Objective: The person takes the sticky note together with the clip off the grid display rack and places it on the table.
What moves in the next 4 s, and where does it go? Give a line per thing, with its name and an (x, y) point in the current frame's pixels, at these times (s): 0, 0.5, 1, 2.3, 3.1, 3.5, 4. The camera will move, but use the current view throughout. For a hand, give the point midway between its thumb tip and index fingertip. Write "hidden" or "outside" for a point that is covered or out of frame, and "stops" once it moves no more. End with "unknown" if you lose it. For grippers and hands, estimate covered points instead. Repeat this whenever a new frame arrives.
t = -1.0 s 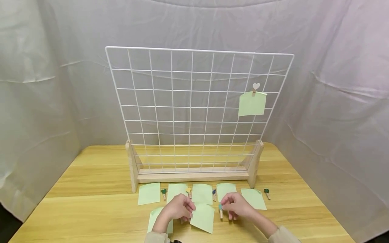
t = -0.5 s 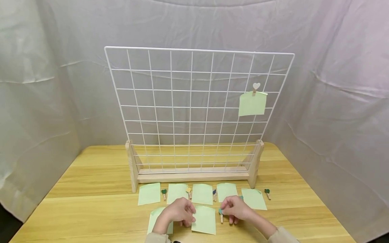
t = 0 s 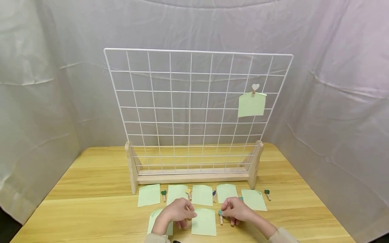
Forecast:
left hand: (197, 214) (198, 205) (202, 198) (213, 170) (221, 150) (226, 137) (231, 126)
right hand: (223, 211) (225, 203) (229, 192) (244, 158) (253, 140) (255, 131) (257, 116)

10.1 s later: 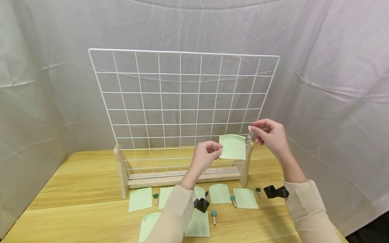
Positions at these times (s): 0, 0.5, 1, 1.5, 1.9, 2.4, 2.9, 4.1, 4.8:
light green sticky note: (232, 146) (229, 156) (228, 163) (224, 170) (226, 180) (226, 191) (226, 199) (228, 215) (234, 222)
white heart wooden clip: (250, 132) (247, 144) (244, 154) (241, 164) (239, 175) (242, 184) (241, 194) (245, 214) (246, 220)
left hand: (223, 149) (220, 158) (219, 165) (216, 173) (217, 182) (217, 191) (218, 198) (222, 213) (225, 223)
right hand: (252, 128) (251, 140) (247, 150) (244, 161) (242, 171) (244, 181) (244, 190) (246, 210) (247, 216)

